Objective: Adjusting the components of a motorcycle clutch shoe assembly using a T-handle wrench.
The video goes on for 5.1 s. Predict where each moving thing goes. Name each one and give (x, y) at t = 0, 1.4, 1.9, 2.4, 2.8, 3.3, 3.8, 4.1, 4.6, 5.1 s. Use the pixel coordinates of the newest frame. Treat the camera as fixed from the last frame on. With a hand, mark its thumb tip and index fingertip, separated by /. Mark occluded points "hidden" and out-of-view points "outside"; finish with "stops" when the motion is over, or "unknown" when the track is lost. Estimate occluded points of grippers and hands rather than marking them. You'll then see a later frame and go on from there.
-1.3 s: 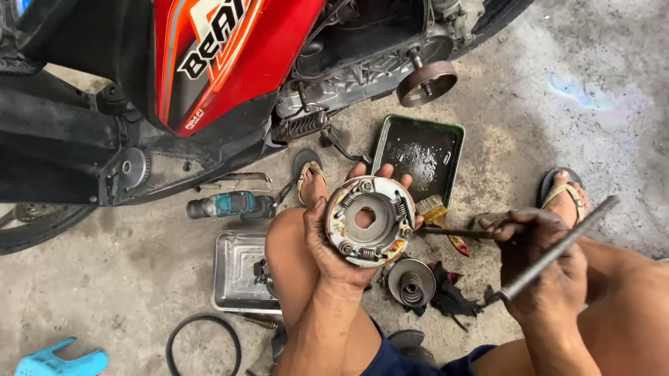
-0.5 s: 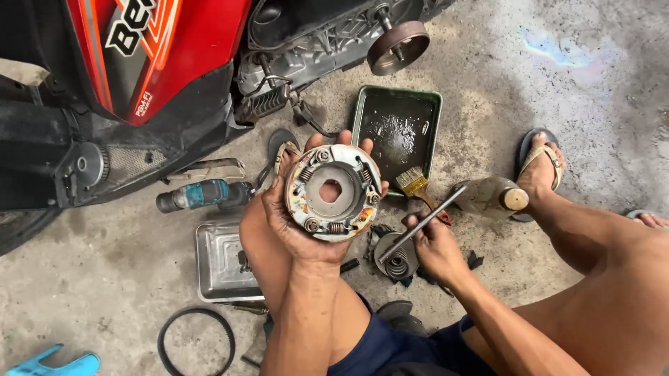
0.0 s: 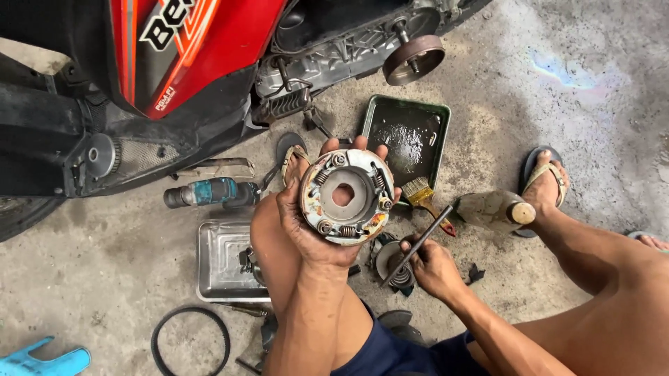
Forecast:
round metal clutch shoe assembly: (346, 196) (342, 191) (330, 183) (342, 147) (337, 143) (350, 172) (345, 163) (349, 165) (350, 170) (340, 168)
black T-handle wrench: (418, 245) (471, 207) (477, 202) (502, 183) (501, 183) (527, 185) (457, 243) (446, 251) (454, 246) (498, 236)
left hand: (295, 183)/(333, 143) (292, 181)/(324, 142) (280, 171)/(306, 145) (288, 138)/(319, 102) (292, 143)/(308, 120) (296, 163)/(322, 143) (297, 157)/(317, 139) (302, 158)/(316, 145) (303, 162)/(317, 149) (287, 164)/(301, 147)
right hand: (403, 246)/(400, 252) (513, 184)/(484, 191) (524, 178)/(504, 181) (521, 153)/(497, 159) (465, 174)/(435, 206) (545, 181)/(524, 170) (464, 271)/(453, 248) (457, 279)/(456, 256) (461, 274)/(455, 247) (497, 260)/(493, 237)

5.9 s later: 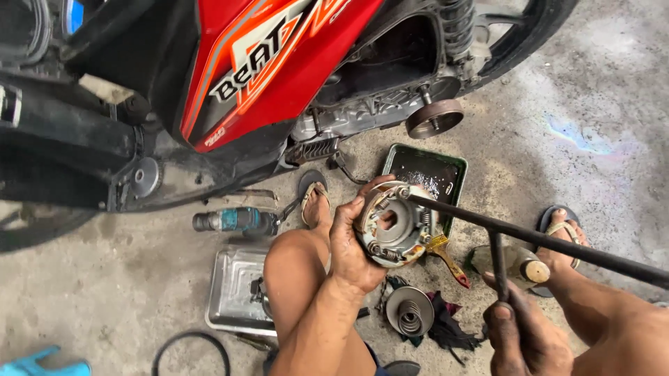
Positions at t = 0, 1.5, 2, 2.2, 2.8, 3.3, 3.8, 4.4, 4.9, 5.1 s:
round metal clutch shoe assembly: (393, 223) (449, 281) (450, 282) (450, 283) (397, 231) (401, 238) (399, 231) (399, 235) (446, 285) (450, 285)
black T-handle wrench: (501, 277) (529, 246) (533, 246) (535, 245) (515, 277) (512, 273) (510, 281) (528, 273) (504, 251) (507, 251)
left hand: (361, 204)/(387, 177) (448, 260)/(468, 232) (450, 260)/(468, 231) (450, 262)/(467, 230) (369, 200)/(387, 188) (379, 210)/(398, 192) (372, 205)/(390, 186) (370, 202)/(392, 191) (439, 245)/(458, 236) (443, 244)/(460, 238)
right hand: (516, 301)/(503, 276) (468, 271)/(507, 255) (471, 271)/(509, 255) (470, 272)/(510, 258) (511, 303)/(498, 281) (506, 301)/(492, 277) (502, 309)/(496, 281) (485, 289)/(503, 272) (460, 271)/(481, 260) (462, 268)/(483, 257)

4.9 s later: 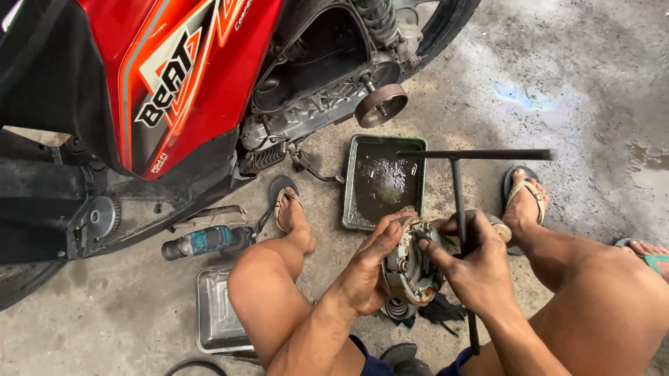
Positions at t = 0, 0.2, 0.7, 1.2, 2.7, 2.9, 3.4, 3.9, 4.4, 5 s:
round metal clutch shoe assembly: (412, 263) (415, 262) (413, 263) (412, 263) (411, 266) (411, 267) (327, 205) (325, 205) (322, 203) (310, 204)
black T-handle wrench: (461, 219) (464, 219) (472, 217) (473, 216) (470, 221) (467, 222) (450, 267) (426, 266) (433, 255) (425, 273)
left hand: (394, 226)/(416, 213) (398, 225)/(418, 215) (399, 226)/(418, 221) (398, 227)/(417, 219) (399, 231)/(416, 218) (397, 231)/(415, 219) (278, 195)/(310, 182) (281, 194)/(310, 185) (277, 199)/(320, 183) (269, 201)/(300, 183)
right hand: (425, 247)/(442, 233) (425, 244)/(443, 229) (429, 243)/(454, 229) (430, 242)/(455, 226) (427, 247)/(451, 229) (426, 247)/(448, 231) (442, 288)/(432, 281) (420, 283)/(416, 283) (428, 271)/(420, 272) (418, 275)/(421, 278)

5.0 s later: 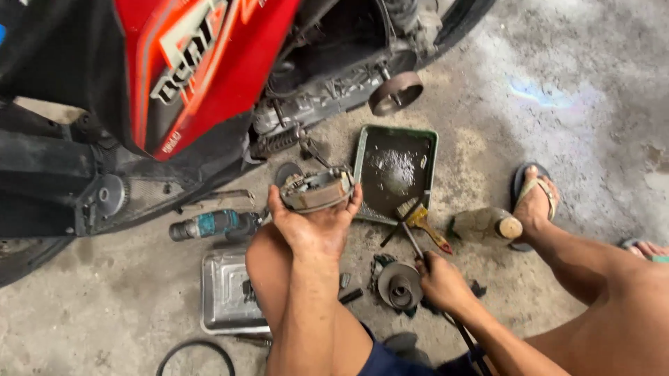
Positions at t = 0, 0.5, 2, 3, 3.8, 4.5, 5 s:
round metal clutch shoe assembly: (316, 190) (313, 186) (366, 202) (358, 198) (409, 243) stops
black T-handle wrench: (426, 264) (415, 267) (473, 239) (476, 225) (471, 205) (478, 205) (479, 205)
left hand: (274, 186)/(305, 169) (270, 180)/(300, 164) (325, 183)/(346, 161) (324, 182)/(337, 157) (392, 211)/(413, 195) stops
right hand: (420, 265)/(422, 269) (416, 274)/(418, 276) (463, 257)/(459, 237) (461, 247)/(458, 219) (426, 227)/(442, 211) (431, 228)/(451, 213) (431, 228)/(458, 212)

